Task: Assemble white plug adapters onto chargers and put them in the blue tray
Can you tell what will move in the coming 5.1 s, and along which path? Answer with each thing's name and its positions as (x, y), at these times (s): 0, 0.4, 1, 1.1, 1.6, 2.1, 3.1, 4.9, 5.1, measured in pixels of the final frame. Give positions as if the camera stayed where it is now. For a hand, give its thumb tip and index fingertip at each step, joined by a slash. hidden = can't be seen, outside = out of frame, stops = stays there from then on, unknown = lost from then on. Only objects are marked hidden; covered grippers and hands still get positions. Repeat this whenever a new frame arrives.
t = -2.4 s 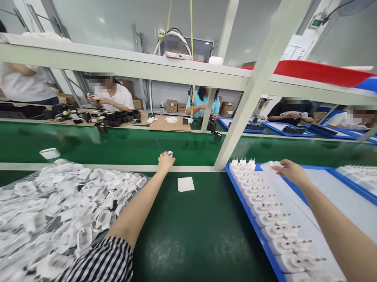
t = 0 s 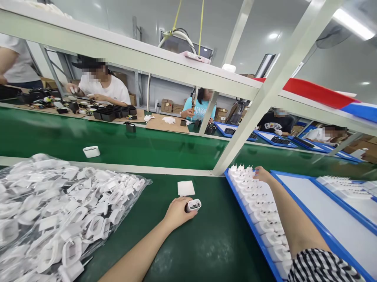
white charger body: (193, 205) (195, 207) (197, 208) (198, 207) (191, 211) (191, 211) (192, 209) (211, 217) (212, 221)
white charger body: (91, 151) (91, 151) (91, 151) (91, 151) (91, 151) (142, 153) (173, 200) stops
white plug adapter: hidden hidden hidden hidden (155, 182) (221, 189) (194, 208) (213, 210) (215, 212)
left hand: (195, 211)/(195, 204) (195, 216)/(194, 206) (194, 219)/(192, 209) (194, 219)/(192, 210) unknown

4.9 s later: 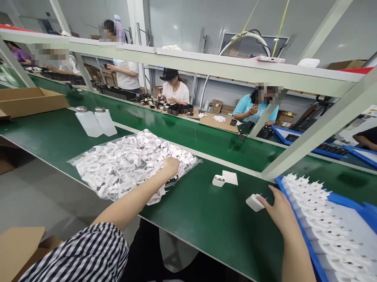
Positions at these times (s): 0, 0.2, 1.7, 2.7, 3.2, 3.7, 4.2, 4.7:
white charger body: (219, 181) (219, 181) (218, 182) (219, 195) (253, 205) stops
white plug adapter: hidden hidden (220, 177) (223, 189) (258, 201) stops
white plug adapter: hidden hidden hidden hidden hidden hidden (212, 172) (206, 182)
right hand: (258, 193)/(264, 184) (246, 187)/(249, 177) (222, 180)/(219, 174) (226, 194)/(226, 195) (259, 209)/(261, 209) (212, 183)/(213, 187) (213, 178)/(212, 169) (208, 182)/(207, 181)

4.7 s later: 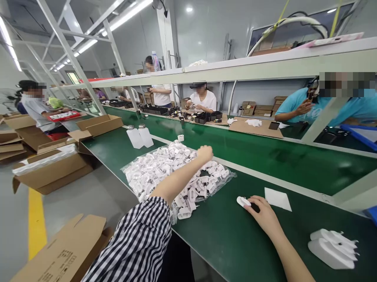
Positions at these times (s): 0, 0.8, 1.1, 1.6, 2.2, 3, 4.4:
white charger body: (332, 244) (332, 244) (332, 244) (332, 244) (332, 244) (332, 244) (356, 233)
white charger body: (330, 255) (330, 255) (330, 255) (330, 255) (330, 255) (330, 255) (358, 247)
white charger body: (181, 138) (193, 133) (218, 136) (265, 197) (267, 198) (270, 196) hidden
white plug adapter: (340, 240) (340, 240) (340, 240) (340, 240) (340, 240) (340, 240) (360, 226)
white plug adapter: (340, 250) (340, 250) (340, 250) (340, 250) (340, 250) (340, 250) (364, 241)
white plug adapter: (243, 202) (243, 198) (243, 196) (262, 196) (264, 201) (263, 200) (371, 258)
left hand: (211, 155)/(210, 152) (193, 142)/(191, 138) (218, 149)/(219, 143) (263, 211)/(260, 198) (263, 209)/(266, 196) (265, 211)/(265, 198) outside/(343, 207)

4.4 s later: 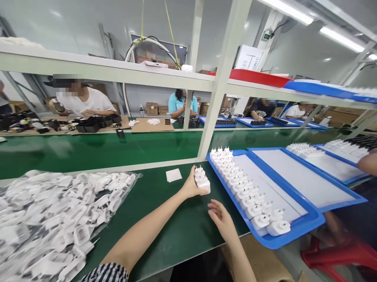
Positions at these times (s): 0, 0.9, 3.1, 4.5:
white charger body: (204, 187) (244, 159) hidden hidden
white plug adapter: (203, 183) (245, 155) hidden hidden
left hand: (208, 192)/(194, 164) (246, 168)/(238, 153) (55, 220)/(51, 219) (95, 197)/(95, 188)
right hand: (211, 209)/(211, 199) (249, 151)/(237, 153) (197, 188)/(196, 183) (123, 191)/(121, 188)

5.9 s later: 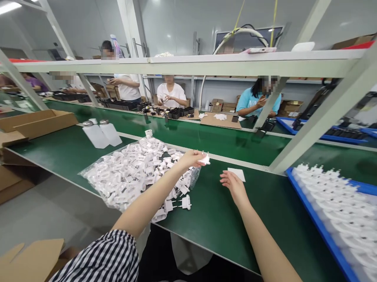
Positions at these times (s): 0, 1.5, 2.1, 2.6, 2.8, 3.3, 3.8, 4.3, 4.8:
white charger body: (149, 133) (149, 133) (149, 133) (195, 137) (215, 163) (218, 174) (219, 175) (217, 175) (218, 179)
white plug adapter: (204, 159) (223, 176) (224, 172) (223, 172) (231, 171) (220, 174) stops
left hand: (205, 154)/(205, 156) (204, 156)/(206, 157) (187, 135)/(186, 133) (193, 144)/(194, 140) (213, 170)/(216, 165) (220, 182)/(221, 172) (219, 181)/(222, 174) (220, 180)/(220, 180) (219, 181)/(219, 180)
right hand: (227, 172)/(222, 171) (223, 175)/(224, 176) (224, 173)/(226, 174) (223, 174)/(224, 174) (231, 172)/(232, 172) (223, 177)/(220, 174) (222, 177)/(219, 173) (222, 179)/(223, 177) (221, 181)/(221, 178)

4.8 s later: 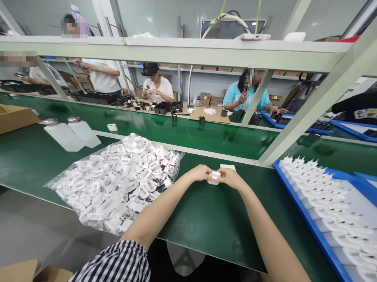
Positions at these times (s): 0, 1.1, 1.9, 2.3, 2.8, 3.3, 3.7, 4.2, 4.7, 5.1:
white charger body: (213, 179) (215, 183) (232, 182) stops
white charger body: (112, 127) (112, 127) (112, 127) (112, 127) (112, 127) (112, 127) (112, 127) (112, 127) (112, 127) (181, 139)
white plug adapter: (215, 174) (217, 178) (235, 177) stops
white plug adapter: hidden hidden hidden (186, 157) (215, 178) (216, 180) (214, 183) (214, 180) (212, 185) (209, 181)
left hand: (213, 180)/(213, 178) (193, 171)/(194, 169) (159, 163)/(161, 159) (186, 160)/(184, 153) (218, 174)/(217, 174) (214, 172)/(217, 172) (205, 166)/(208, 167) (206, 168)/(210, 169) (207, 163)/(208, 161) (179, 144)/(176, 136)
right hand: (215, 180)/(215, 176) (215, 183)/(215, 179) (242, 171)/(243, 164) (230, 175)/(231, 164) (217, 180)/(216, 175) (214, 180)/(214, 179) (215, 183)/(214, 185) (214, 182)/(214, 182) (213, 185)/(212, 186) (210, 182)/(211, 183)

